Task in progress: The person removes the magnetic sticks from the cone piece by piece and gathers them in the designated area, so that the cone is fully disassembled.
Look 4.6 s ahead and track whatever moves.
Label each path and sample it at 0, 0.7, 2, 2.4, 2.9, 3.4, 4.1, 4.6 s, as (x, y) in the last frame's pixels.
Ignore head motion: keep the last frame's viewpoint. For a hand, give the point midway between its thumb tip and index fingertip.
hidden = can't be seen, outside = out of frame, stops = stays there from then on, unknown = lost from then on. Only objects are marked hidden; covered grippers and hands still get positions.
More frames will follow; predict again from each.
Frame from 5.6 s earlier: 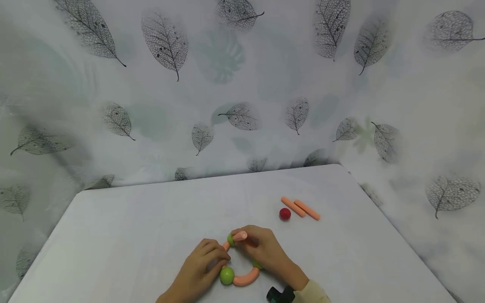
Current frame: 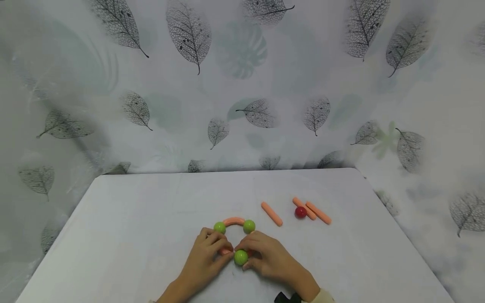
green magnetic ball: (241, 258) (250, 240) (278, 191) (275, 196) stops
green magnetic ball: (220, 228) (220, 228) (220, 228) (220, 228) (220, 228) (220, 228) (220, 228) (235, 229)
curved peach magnetic stick: (224, 250) (220, 247) (217, 233) (218, 234) (219, 238) stops
curved peach magnetic stick: (234, 221) (234, 221) (234, 221) (234, 221) (234, 221) (234, 221) (234, 221) (247, 225)
curved peach magnetic stick: (259, 260) (261, 247) stops
left hand: (235, 254) (232, 251) (221, 235) (221, 232) (219, 232) (219, 232) (224, 233) (229, 241)
right hand: (240, 260) (248, 240) (279, 192) (277, 197) (275, 199) (276, 198) (257, 211) (239, 230)

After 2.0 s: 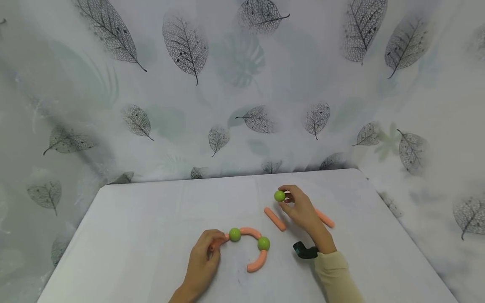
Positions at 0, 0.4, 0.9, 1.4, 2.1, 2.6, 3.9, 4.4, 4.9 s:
green magnetic ball: (235, 235) (235, 235) (235, 235) (235, 235) (235, 235) (237, 240) (240, 244) stops
green magnetic ball: (264, 243) (264, 243) (264, 243) (264, 243) (264, 243) hidden (262, 269) stops
curved peach magnetic stick: (220, 242) (222, 244) (222, 248) (222, 248) (225, 249) (225, 250) (221, 243) (213, 236) (213, 234)
curved peach magnetic stick: (251, 232) (251, 232) (251, 232) (251, 232) (251, 232) (249, 238) (253, 250) stops
curved peach magnetic stick: (258, 263) (258, 263) (258, 263) (258, 263) (258, 263) (258, 263) (247, 285) stops
left hand: (225, 243) (224, 240) (222, 240) (222, 240) (227, 241) (233, 249) (225, 241) (215, 234) (215, 233)
right hand: (281, 197) (279, 202) (277, 205) (278, 204) (260, 218) (243, 238) (240, 244) stops

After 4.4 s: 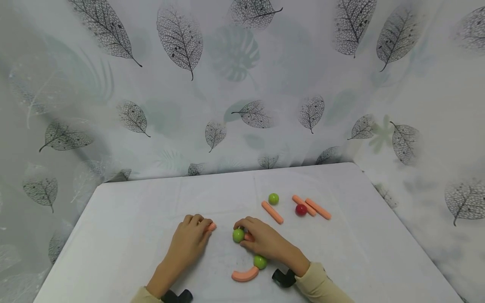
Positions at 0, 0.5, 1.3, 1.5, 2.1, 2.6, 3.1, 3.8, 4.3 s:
green magnetic ball: (238, 236) (238, 236) (237, 237) (234, 241) (234, 241) (232, 239) (228, 235) stops
curved peach magnetic stick: (210, 228) (210, 226) (202, 225) stops
left hand: (213, 229) (212, 228) (229, 235) (233, 239) (238, 242) (235, 239) (232, 235) stops
right hand: (239, 237) (240, 237) (243, 239) (242, 243) (243, 245) (243, 245) (243, 245) (244, 244) (255, 247)

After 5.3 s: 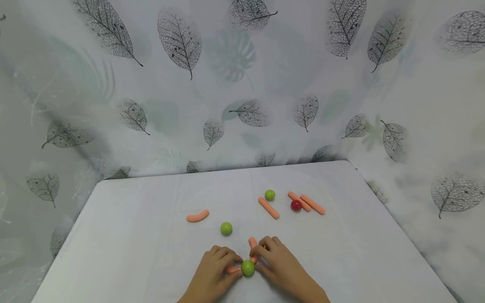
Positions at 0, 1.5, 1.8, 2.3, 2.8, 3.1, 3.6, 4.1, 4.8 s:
green magnetic ball: (248, 268) (244, 268) (244, 269) (244, 269) (242, 270) (242, 269) (248, 262) (270, 238) (271, 239)
curved peach magnetic stick: (255, 249) (257, 252) (257, 249) (263, 235) (253, 232) stops
curved peach magnetic stick: (231, 269) (228, 268) (227, 270) (228, 270) (226, 271) (225, 272) (223, 266) (218, 256) (214, 253)
left hand: (246, 268) (241, 269) (240, 270) (241, 271) (239, 272) (239, 272) (234, 265) (227, 258) (221, 252)
right hand: (254, 264) (255, 256) (259, 249) (266, 244) (245, 257) (237, 270) (244, 263) (269, 240) (272, 239)

